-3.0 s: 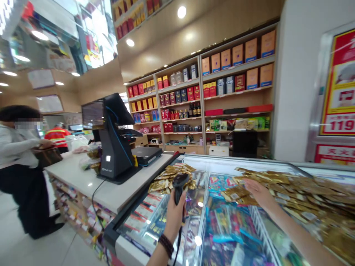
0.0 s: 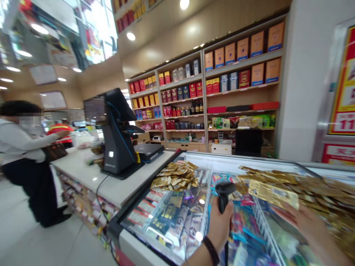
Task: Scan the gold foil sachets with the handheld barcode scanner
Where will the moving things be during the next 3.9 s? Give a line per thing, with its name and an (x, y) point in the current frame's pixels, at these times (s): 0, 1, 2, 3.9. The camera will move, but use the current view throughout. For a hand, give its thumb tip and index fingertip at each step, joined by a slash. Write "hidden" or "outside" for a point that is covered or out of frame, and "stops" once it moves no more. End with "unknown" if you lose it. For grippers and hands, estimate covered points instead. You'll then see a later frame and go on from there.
black handheld barcode scanner: (224, 194) (171, 188) (244, 195) (254, 203)
gold foil sachet: hidden (231, 192) (262, 203) (283, 193)
left hand: (233, 198)/(227, 203) (178, 194)/(175, 200) (255, 203)/(247, 207) (269, 217)/(256, 219)
right hand: (276, 201)/(278, 199) (232, 187)/(229, 183) (270, 209)/(268, 197) (291, 201)/(298, 199)

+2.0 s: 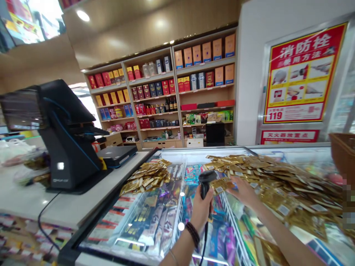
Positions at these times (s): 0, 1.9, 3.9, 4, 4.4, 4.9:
black handheld barcode scanner: (206, 181) (212, 187) (161, 182) (174, 177) (209, 178) (209, 182)
gold foil sachet: (222, 184) (234, 173) hidden hidden hidden hidden
gold foil sachet: hidden hidden hidden hidden (271, 202) (237, 188)
left hand: (213, 186)/(209, 191) (221, 195)/(215, 199) (168, 187)/(165, 193) (181, 183)/(177, 187) (217, 185)/(212, 189) (218, 188)/(212, 192)
right hand: (228, 187)/(227, 179) (239, 177)/(243, 175) unknown

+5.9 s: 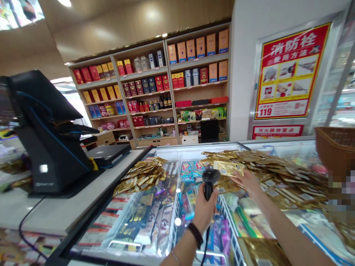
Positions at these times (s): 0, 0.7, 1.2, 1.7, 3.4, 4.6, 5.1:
black handheld barcode scanner: (210, 180) (212, 181) (194, 179) (140, 191) (202, 177) (211, 181) (203, 180)
gold foil sachet: (229, 168) (229, 167) (207, 166) (186, 165) hidden hidden hidden
gold foil sachet: (226, 185) (226, 185) (226, 185) hidden hidden (232, 169) (231, 172)
left hand: (219, 186)/(212, 188) (221, 189)/(214, 190) (202, 184)/(197, 188) (145, 192)/(145, 199) (210, 182)/(204, 186) (220, 189)/(212, 192) (213, 186)/(206, 189)

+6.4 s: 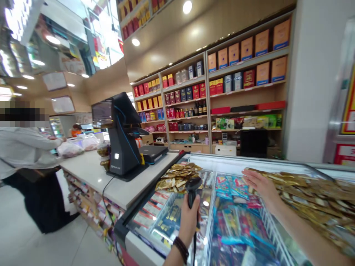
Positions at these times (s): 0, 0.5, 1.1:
black handheld barcode scanner: (192, 189) (238, 185) (251, 197)
gold foil sachet: hidden (272, 196) (281, 201)
left hand: (199, 193)/(195, 199) (249, 192)/(240, 198) (265, 207)/(253, 208)
right hand: (247, 174)/(245, 172) (283, 214)/(281, 210) (282, 211)/(290, 204)

